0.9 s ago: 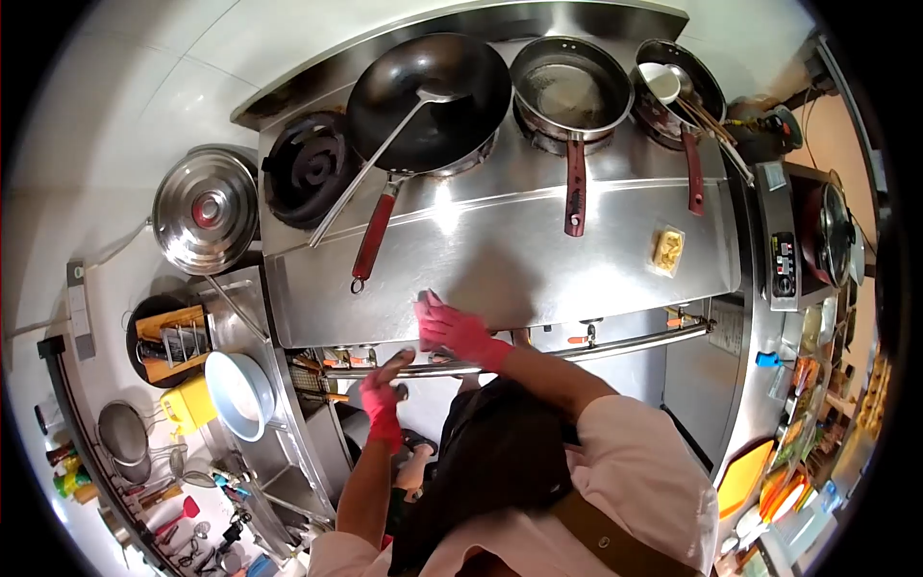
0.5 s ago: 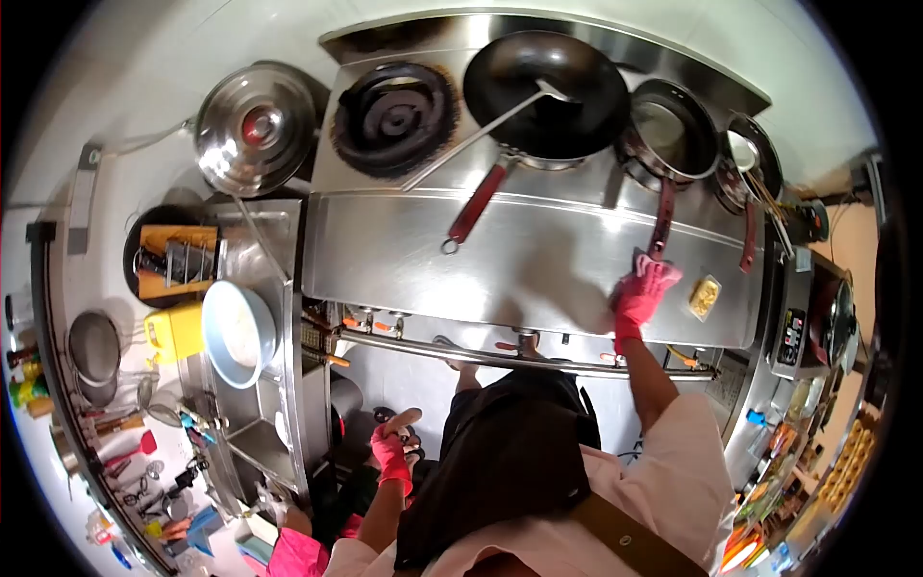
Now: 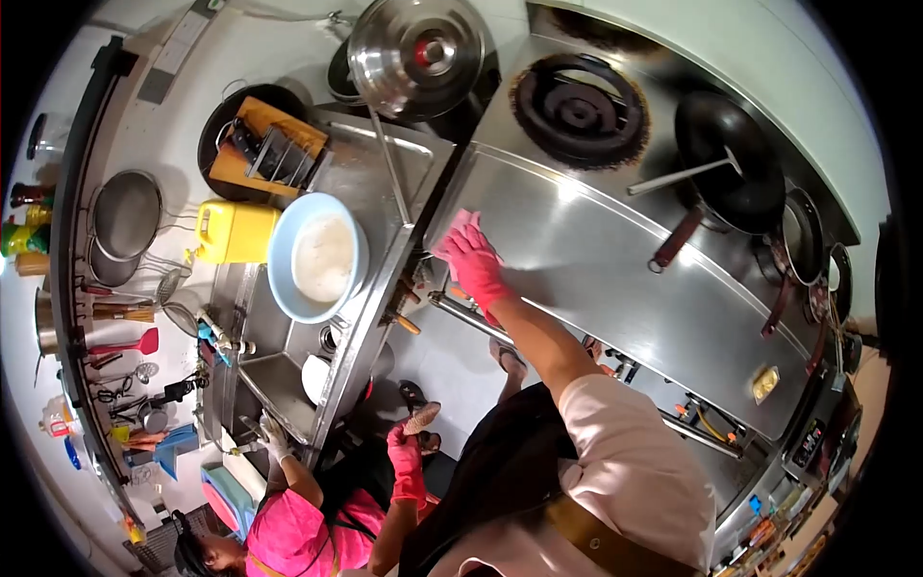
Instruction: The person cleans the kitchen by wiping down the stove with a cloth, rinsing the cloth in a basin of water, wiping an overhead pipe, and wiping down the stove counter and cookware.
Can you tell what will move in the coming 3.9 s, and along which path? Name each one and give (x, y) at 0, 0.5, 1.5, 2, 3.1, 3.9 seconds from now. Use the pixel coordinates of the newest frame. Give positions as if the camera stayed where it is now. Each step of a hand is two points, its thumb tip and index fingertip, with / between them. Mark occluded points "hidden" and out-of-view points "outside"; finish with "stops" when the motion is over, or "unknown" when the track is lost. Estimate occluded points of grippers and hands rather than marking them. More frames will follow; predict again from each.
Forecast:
pink cleaning cloth: (461, 232) (648, 317) (714, 252) (590, 181) (527, 152) (511, 174)
brown scouring sponge: (421, 418) (406, 397) (449, 353) (441, 343) (399, 341) (402, 342)
left hand: (412, 431)/(410, 422) (400, 403)/(400, 398) (437, 369)/(438, 358) (430, 352)/(434, 348) (390, 354)/(396, 344) (392, 354)/(397, 344)
right hand: (460, 256)/(453, 239) (644, 311)/(640, 314) (702, 248)/(704, 242) (575, 181)/(580, 169) (515, 150)/(516, 139) (502, 168)/(504, 158)

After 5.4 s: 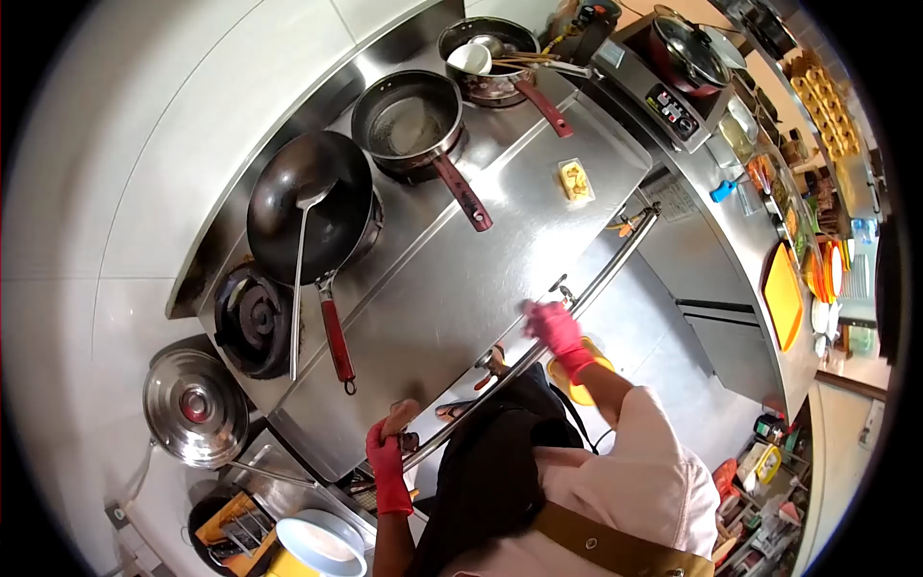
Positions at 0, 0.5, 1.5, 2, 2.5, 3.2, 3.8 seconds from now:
pink cleaning cloth: (537, 317) (465, 314) (349, 387) (512, 230) (290, 412) (415, 341) (451, 314)
brown scouring sponge: (401, 415) (402, 411) (400, 462) (402, 462) (434, 505) (412, 492) (378, 470)
left hand: (392, 431)/(388, 420) (395, 427)/(392, 417) (401, 473)/(394, 469) (404, 471)/(397, 469) (443, 516)/(432, 513) (418, 494)/(409, 492) (389, 481)/(376, 477)
right hand: (530, 317)/(537, 310) (468, 311)/(469, 290) (355, 382)/(343, 365) (496, 233)/(497, 223) (303, 411)/(289, 408) (425, 343)/(413, 326) (321, 340)/(327, 339)

